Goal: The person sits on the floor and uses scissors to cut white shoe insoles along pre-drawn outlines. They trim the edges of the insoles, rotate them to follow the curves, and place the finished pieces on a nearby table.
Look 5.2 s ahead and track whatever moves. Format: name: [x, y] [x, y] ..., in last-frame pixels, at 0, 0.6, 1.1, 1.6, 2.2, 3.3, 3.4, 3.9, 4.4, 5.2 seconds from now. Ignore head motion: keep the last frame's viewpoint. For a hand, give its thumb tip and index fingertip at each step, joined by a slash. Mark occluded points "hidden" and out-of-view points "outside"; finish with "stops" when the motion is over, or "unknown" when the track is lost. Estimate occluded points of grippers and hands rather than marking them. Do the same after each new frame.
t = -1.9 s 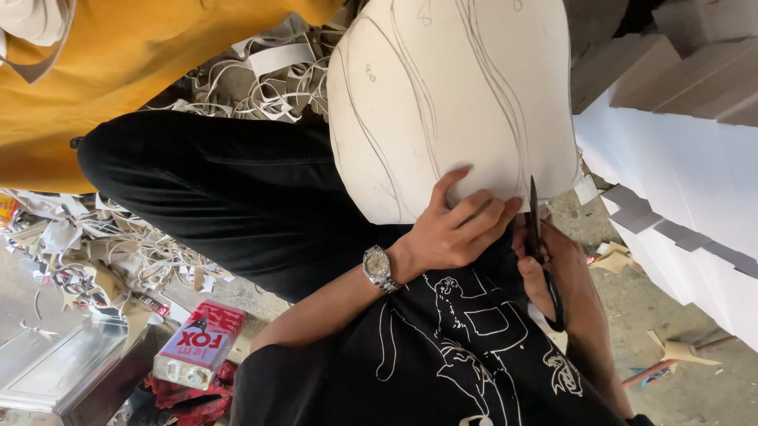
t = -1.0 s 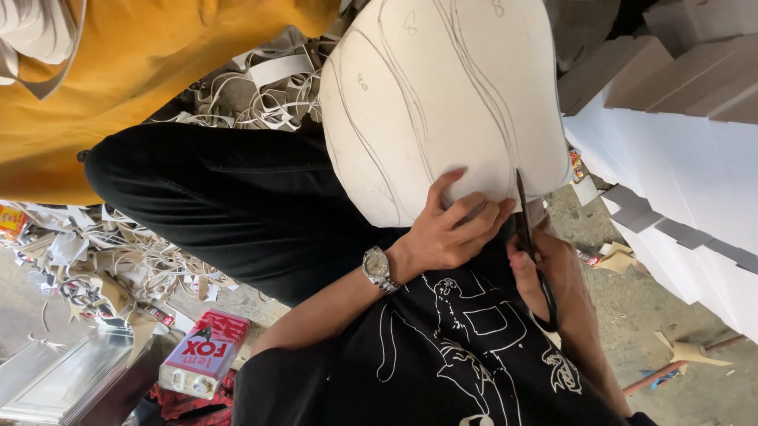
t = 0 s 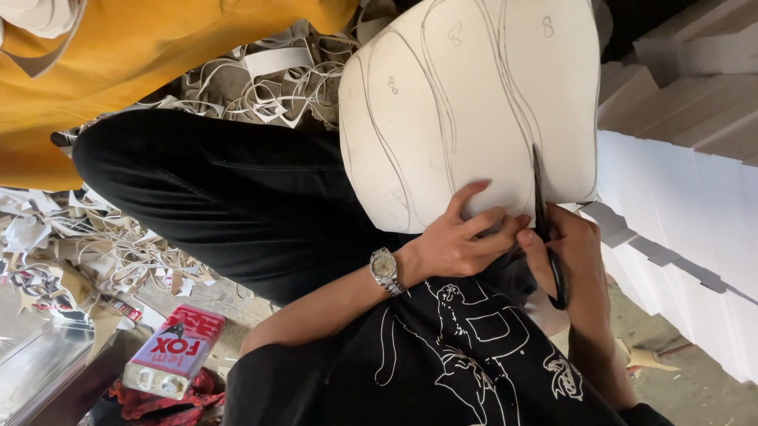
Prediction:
black-handled scissors: [541, 215] [543, 206] [552, 193] [550, 181] [545, 163] [522, 114] [521, 106] [521, 74] [519, 91] [517, 67]
large white sheet with insole outlines: [456, 116] [459, 114] [458, 116] [454, 119] [448, 120] [435, 124] [434, 125] [430, 124] [441, 177] [455, 181]
white insole marked 8: [559, 89] [559, 81] [566, 69] [566, 58] [570, 46] [555, 10] [559, 7] outside outside outside
left hand: [510, 241]/[515, 230] [514, 239]/[515, 233] [514, 229]/[511, 229] [511, 229]/[513, 229] [514, 226]/[520, 223] [519, 242]/[519, 234] [519, 240]/[518, 233] [521, 240]/[518, 234] outside outside
right hand: [519, 225]/[540, 244] [519, 214]/[541, 231] [528, 210]/[551, 211] [518, 189]/[557, 201] [509, 171]/[562, 182] [484, 115]/[522, 147] [481, 104]/[521, 138] [475, 76]/[513, 99] [471, 91]/[525, 110] [465, 81]/[520, 97]

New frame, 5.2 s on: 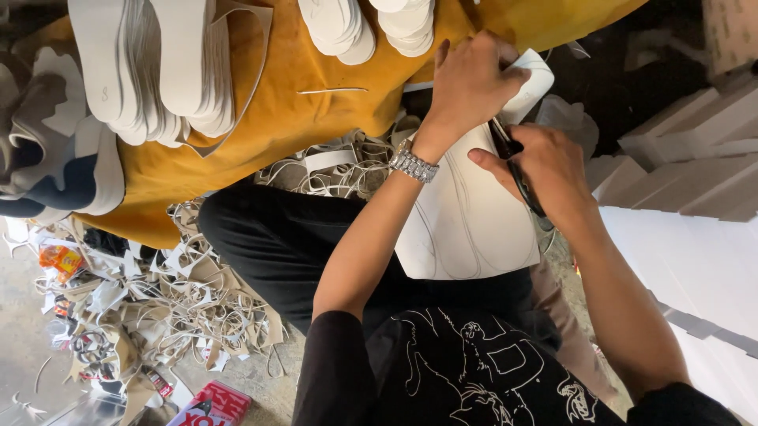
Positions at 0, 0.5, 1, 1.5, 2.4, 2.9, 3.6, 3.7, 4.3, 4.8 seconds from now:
black-handled scissors: [506, 144] [634, 196] [409, 214] [376, 249] [392, 251] [399, 248] [402, 246] [402, 245] [409, 248] [418, 248]
large white sheet with insole outlines: [468, 213] [424, 183] stops
white insole marked 8: [529, 83] [471, 144] [337, 214] [290, 236] [308, 235] [310, 244] [331, 247] [334, 247] [335, 259] [337, 271]
left hand: [519, 77]/[496, 89] [474, 129]/[474, 128] [358, 229]/[351, 226] [302, 231]/[305, 245] [322, 233]/[329, 242] [327, 242]/[324, 276] [347, 251]/[352, 255] [349, 252]/[353, 256] [340, 257]/[338, 280] [345, 268]/[348, 283]
right hand: [471, 154]/[512, 164] [592, 199]/[604, 167] [372, 227]/[417, 235] [354, 286]/[393, 264] [363, 289]/[397, 253] [369, 282]/[399, 250] [373, 291]/[411, 249] [376, 293]/[413, 252] [385, 299]/[414, 256] [399, 304]/[422, 259]

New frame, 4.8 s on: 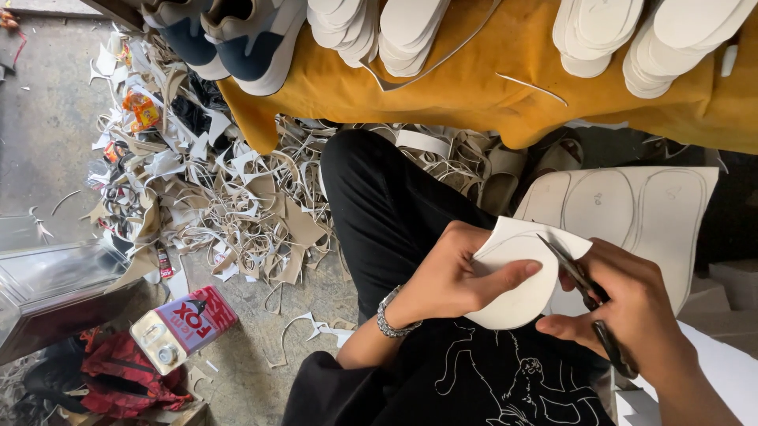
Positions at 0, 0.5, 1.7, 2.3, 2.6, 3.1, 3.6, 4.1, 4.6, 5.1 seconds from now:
black-handled scissors: [580, 280] [584, 280] [574, 267] [588, 275] [589, 274] [602, 299] [576, 278] [591, 275] [599, 274] [603, 276]
white insole marked 8: [515, 266] [508, 283] [493, 234] [452, 245] [443, 241] [415, 196] [430, 205] [447, 226] [448, 218] [446, 209]
left hand: [536, 269]/[516, 282] [539, 270]/[519, 280] [514, 274]/[507, 219] [516, 267]/[528, 250] [517, 268]/[526, 250] [506, 212]/[497, 199] [505, 217]/[493, 206] [527, 264]/[527, 244] [496, 252]/[521, 243] [541, 270]/[537, 242]
right hand: [539, 323]/[569, 292] [542, 326]/[593, 296] [533, 283]/[558, 273] [546, 312]/[566, 279] [557, 313]/[561, 280] [598, 333]/[571, 315] [580, 318]/[554, 306] [562, 319]/[568, 285] [561, 325]/[580, 284] [563, 330]/[583, 276]

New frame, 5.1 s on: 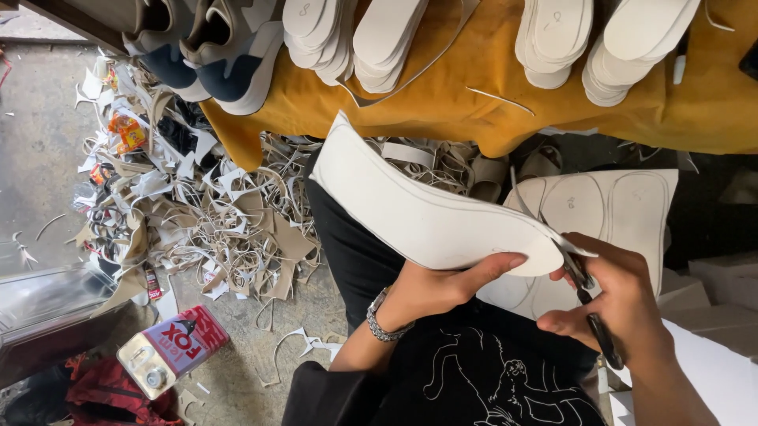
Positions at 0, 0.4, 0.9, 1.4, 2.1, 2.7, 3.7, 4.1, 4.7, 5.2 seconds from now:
black-handled scissors: [578, 275] [577, 271] [574, 276] [567, 277] [568, 278] [562, 279] [554, 278] [546, 282] [538, 287] [530, 281]
white insole marked 8: [424, 215] [423, 211] [442, 191] [429, 193] [452, 193] [455, 189] [467, 196] [465, 203] [467, 209] [472, 209]
left hand: [516, 271]/[512, 244] [511, 266]/[510, 262] [500, 248]/[502, 224] [503, 244]/[501, 220] [505, 256]/[506, 230] [492, 233]/[442, 269] [495, 241]/[447, 273] [472, 226]/[451, 252] [480, 233]/[436, 274] [487, 234]/[443, 275]
right hand: [542, 329]/[560, 276] [534, 317]/[564, 278] [530, 312]/[563, 282] [529, 315]/[560, 285] [529, 312]/[567, 289] [525, 310]/[565, 290] [516, 310]/[555, 281] [506, 312]/[545, 285] [496, 322]/[520, 276] [499, 316]/[514, 286]

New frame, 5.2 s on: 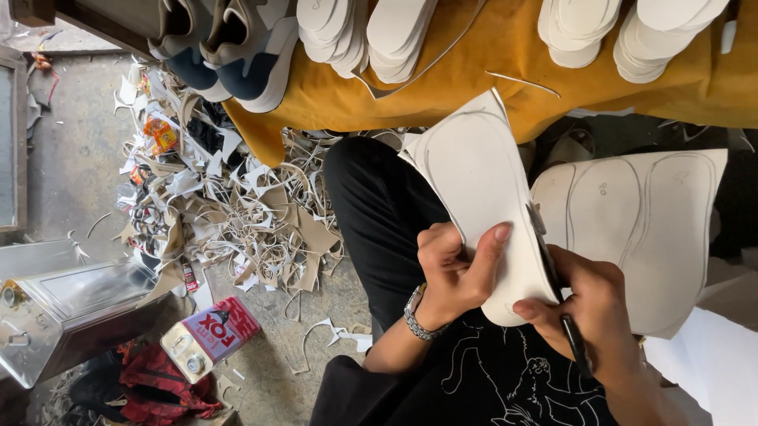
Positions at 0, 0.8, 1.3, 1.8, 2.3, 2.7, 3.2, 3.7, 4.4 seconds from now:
black-handled scissors: [552, 275] [563, 264] [565, 262] [573, 263] [576, 262] [578, 255] [588, 255] [585, 262] [597, 261]
white insole marked 8: [488, 201] [511, 197] [508, 197] [525, 202] [524, 203] [524, 209] [534, 220] [532, 235] [518, 251]
left hand: [503, 226]/[459, 269] [525, 235]/[488, 269] [530, 238]/[492, 272] [533, 240]/[519, 230] [528, 209]/[491, 252] [532, 219]/[502, 260] [541, 234]/[514, 266] [545, 232]/[544, 231] [537, 255]/[527, 256]
right hand: [518, 311]/[535, 279] [531, 317]/[546, 264] [530, 307]/[558, 273] [538, 305]/[574, 281] [530, 300]/[570, 267] [534, 302]/[570, 259] [542, 291]/[580, 256] [546, 306]/[588, 283] [548, 311]/[598, 277]

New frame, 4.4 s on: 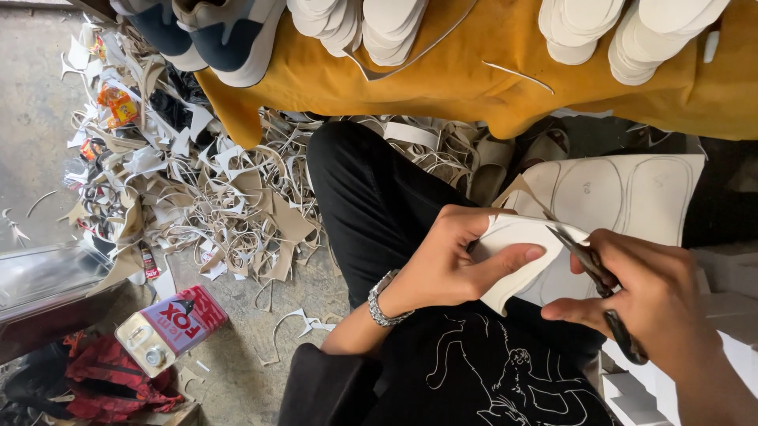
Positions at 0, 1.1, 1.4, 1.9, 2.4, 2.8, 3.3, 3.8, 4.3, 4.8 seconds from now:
black-handled scissors: [590, 260] [650, 234] [616, 225] [554, 258] [570, 261] [583, 258] [591, 266] [587, 263] [578, 257] [566, 255]
white insole marked 8: [521, 248] [530, 210] [515, 176] [472, 217] [465, 220] [464, 215] [458, 201] [457, 196] [473, 192] [454, 193]
left hand: [541, 253]/[529, 253] [414, 249]/[432, 218] [399, 213]/[406, 177] [550, 227]/[534, 200] [570, 236]/[562, 255] [563, 239]/[551, 243] [557, 258]/[560, 239] [550, 265]/[556, 241] [509, 222]/[501, 239] [518, 230]/[513, 241]
right hand: [541, 308]/[589, 275] [612, 245]/[622, 239] [589, 231]/[587, 234] [522, 270]/[538, 265] [530, 283]/[550, 265] [542, 301]/[567, 263] [548, 318]/[579, 260] [543, 309]/[584, 272] [532, 297]/[582, 276] [519, 296]/[589, 272]

